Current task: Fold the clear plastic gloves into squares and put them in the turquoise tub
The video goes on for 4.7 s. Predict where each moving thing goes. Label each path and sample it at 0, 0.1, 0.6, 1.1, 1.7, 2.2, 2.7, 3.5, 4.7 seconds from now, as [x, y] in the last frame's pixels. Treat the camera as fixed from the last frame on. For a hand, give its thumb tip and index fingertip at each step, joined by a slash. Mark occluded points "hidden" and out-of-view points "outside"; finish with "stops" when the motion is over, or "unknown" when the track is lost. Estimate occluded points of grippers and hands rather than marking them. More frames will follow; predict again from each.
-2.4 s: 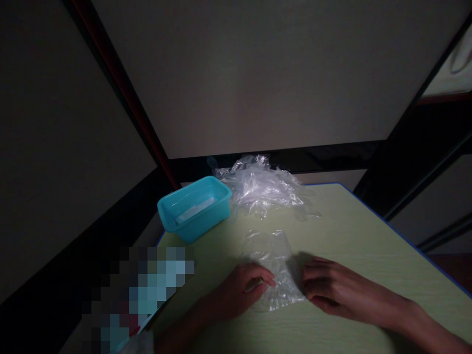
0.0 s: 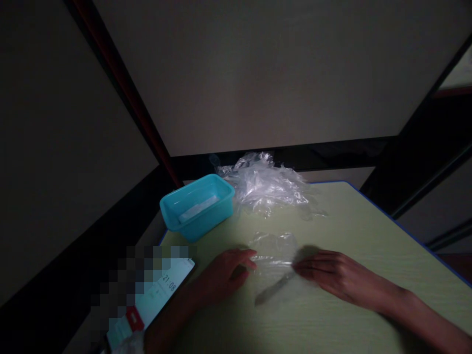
clear plastic glove: [275, 264] [274, 263] [275, 247] [274, 248] [277, 250] [277, 250] [283, 249] [276, 249] [270, 271]
left hand: [244, 274]/[259, 256] [243, 273]/[257, 251] [241, 258]/[242, 228] [250, 260]/[238, 226] [249, 260]/[239, 229] [247, 259]/[238, 229] [284, 258]/[282, 234] [279, 259]/[263, 234] [239, 251]/[244, 227]
right hand: [310, 279]/[292, 276] [307, 273]/[294, 275] [290, 239]/[303, 253] [294, 240]/[290, 227] [300, 240]/[293, 233] [294, 271]/[286, 235] [291, 259]/[280, 233] [290, 261]/[281, 234] [306, 286]/[296, 292]

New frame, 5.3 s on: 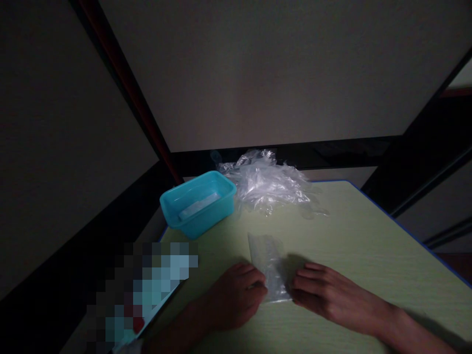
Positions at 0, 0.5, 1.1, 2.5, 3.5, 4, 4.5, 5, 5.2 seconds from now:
clear plastic glove: [269, 268] [270, 265] [270, 268] [269, 253] stops
left hand: [260, 294]/[266, 300] [268, 314]/[268, 292] [259, 290]/[267, 292] [254, 258]/[247, 230] [250, 252]/[246, 230] [262, 275]/[267, 245] stops
right hand: [292, 296]/[299, 306] [294, 291]/[297, 301] [291, 292]/[282, 288] [283, 250]/[279, 244] [270, 289]/[265, 247] unknown

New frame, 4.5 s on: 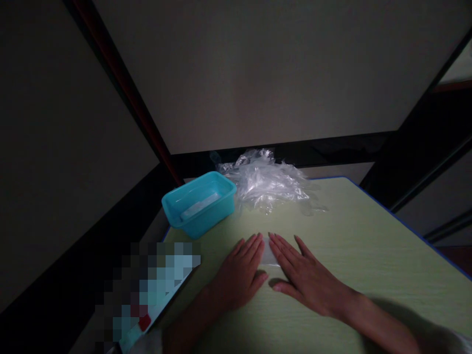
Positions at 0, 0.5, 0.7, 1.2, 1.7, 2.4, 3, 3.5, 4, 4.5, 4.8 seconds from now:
clear plastic glove: [268, 251] [269, 250] [269, 250] [271, 249] [274, 257] [280, 259] [280, 258] [280, 260] [281, 264] [283, 261] [281, 258]
left hand: [263, 275]/[266, 245] [263, 275]/[267, 244] [264, 275]/[267, 244] [263, 275]/[267, 245] [262, 258]/[268, 260] [272, 262]/[267, 266] [267, 268]/[257, 244] [268, 270]/[271, 256] [270, 274]/[274, 253] [272, 274]/[272, 246] [270, 270]/[269, 241]
right hand: [272, 287]/[270, 244] [277, 274]/[270, 253] [275, 264]/[276, 267] [278, 260]/[278, 268] [288, 251]/[286, 259] [283, 253]/[274, 244] [280, 258]/[271, 250] [279, 262]/[271, 252] [280, 267]/[270, 253] [282, 265]/[270, 238] [282, 262]/[272, 237]

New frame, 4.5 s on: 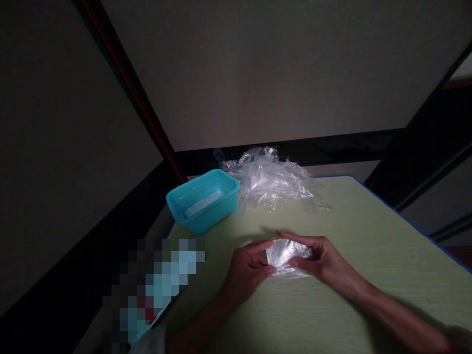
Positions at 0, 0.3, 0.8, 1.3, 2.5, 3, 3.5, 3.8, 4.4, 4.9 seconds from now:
clear plastic glove: [288, 259] [285, 255] [284, 254] [287, 249] [301, 246] [324, 234] [314, 231] [312, 230] [299, 220] [288, 212]
turquoise plastic tub: [204, 202] [204, 202] [204, 202] [204, 202] [222, 197] [265, 225] [281, 238] stops
left hand: [276, 271]/[276, 244] [274, 267]/[273, 239] [271, 265]/[276, 248] [267, 262]/[270, 234] [215, 224]/[223, 218] [253, 266]/[264, 253] [269, 277]/[276, 267] [267, 272]/[276, 260] [275, 224]/[270, 226] [266, 213]/[269, 224]
right hand: [287, 262]/[274, 235] [286, 259]/[276, 234] [285, 259]/[276, 241] [288, 255]/[279, 237] [303, 249]/[294, 232] [327, 237]/[320, 221] [321, 236]/[314, 232] [319, 234]/[311, 229] [307, 226]/[296, 216] [304, 212]/[289, 207]

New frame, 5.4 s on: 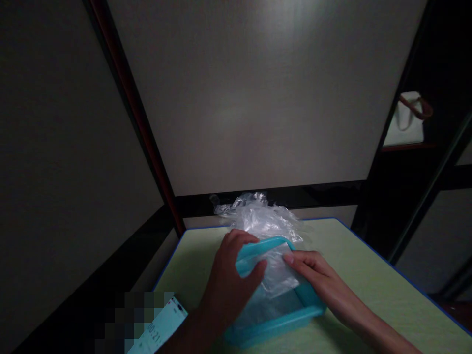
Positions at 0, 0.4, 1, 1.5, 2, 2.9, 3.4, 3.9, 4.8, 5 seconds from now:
clear plastic glove: [277, 270] [279, 269] [273, 282] [278, 283] [275, 283] [202, 245] stops
turquoise plastic tub: [271, 291] [271, 291] [271, 291] [271, 291] [271, 291] [270, 289] [271, 285] [272, 286] [200, 246] [199, 245]
left hand: [264, 265]/[266, 258] [274, 263]/[264, 265] [268, 276]/[262, 274] [264, 268]/[267, 274] [260, 271]/[266, 273] [262, 295]/[266, 277] unknown
right hand: [282, 254]/[285, 278] [282, 251]/[294, 277] [289, 245]/[283, 246] [295, 250]/[287, 249] [295, 252]/[310, 258] [292, 257]/[312, 274] [291, 258]/[314, 277] [291, 257]/[313, 277] [281, 254]/[278, 252] [276, 257]/[270, 252]

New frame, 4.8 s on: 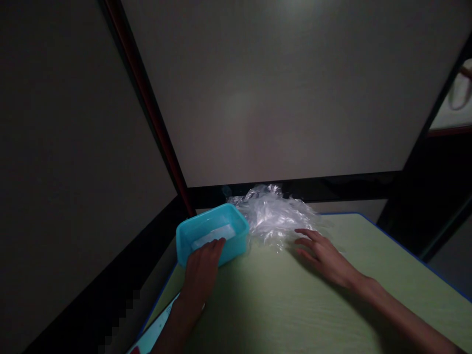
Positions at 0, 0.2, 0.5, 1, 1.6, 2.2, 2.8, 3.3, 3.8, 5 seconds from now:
clear plastic glove: hidden hidden hidden [268, 234] [272, 258] [275, 271] [292, 320] [302, 325] [311, 333] [305, 320]
left hand: [213, 252]/[223, 240] [211, 250]/[221, 239] [210, 246]/[219, 236] [269, 302]/[278, 297] [266, 296]/[266, 264] [244, 275]/[234, 250] [254, 292]/[262, 273] outside/[307, 314] outside/[327, 349] [275, 309]/[280, 298]
right hand: [297, 248]/[293, 246] [290, 251]/[285, 245] [282, 259]/[273, 243] [278, 262]/[271, 243] [296, 323]/[276, 290] [300, 325]/[283, 307] [331, 310]/[318, 303] [317, 317]/[302, 298] [312, 323]/[291, 278] [307, 307]/[294, 271]

